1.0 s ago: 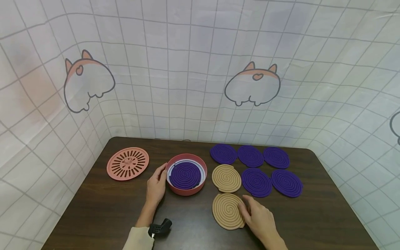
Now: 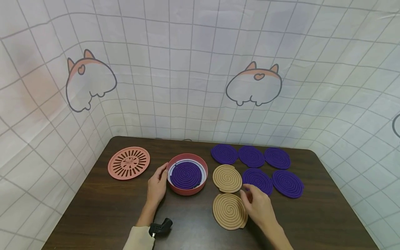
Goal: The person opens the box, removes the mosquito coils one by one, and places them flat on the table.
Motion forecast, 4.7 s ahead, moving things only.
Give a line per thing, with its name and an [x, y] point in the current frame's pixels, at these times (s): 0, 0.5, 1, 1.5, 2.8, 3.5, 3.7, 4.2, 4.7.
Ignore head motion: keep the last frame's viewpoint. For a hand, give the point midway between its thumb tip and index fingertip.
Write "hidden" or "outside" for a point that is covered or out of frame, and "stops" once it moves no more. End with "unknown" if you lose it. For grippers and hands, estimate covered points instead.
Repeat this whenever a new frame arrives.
right hand: [240, 186] [236, 178] [226, 170] [215, 163] [195, 163] stops

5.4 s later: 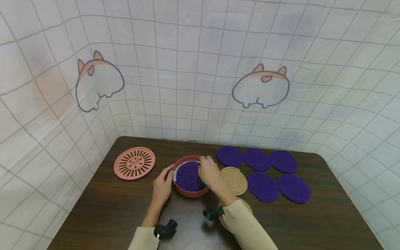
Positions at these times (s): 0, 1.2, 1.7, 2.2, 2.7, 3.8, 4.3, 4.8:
purple spiral mosquito coil: [191, 176] [191, 176] [191, 176] [192, 174] [194, 171] [200, 168] [209, 168] [221, 171]
right hand: [200, 162] [197, 169] [197, 170] [198, 169] [201, 166] [209, 165] [217, 166] [229, 169]

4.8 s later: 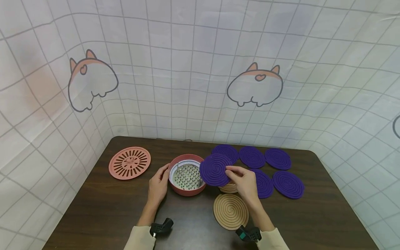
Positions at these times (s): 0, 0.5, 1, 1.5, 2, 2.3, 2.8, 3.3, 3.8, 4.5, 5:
purple spiral mosquito coil: [216, 169] [228, 170] [241, 175] [250, 181] [256, 187] [260, 191] [264, 199] [267, 207] [267, 211] [266, 214] [266, 216]
right hand: [224, 168] [237, 169] [247, 174] [257, 180] [264, 185] [267, 189] [271, 196] [275, 203] [274, 208] [278, 211] [279, 213]

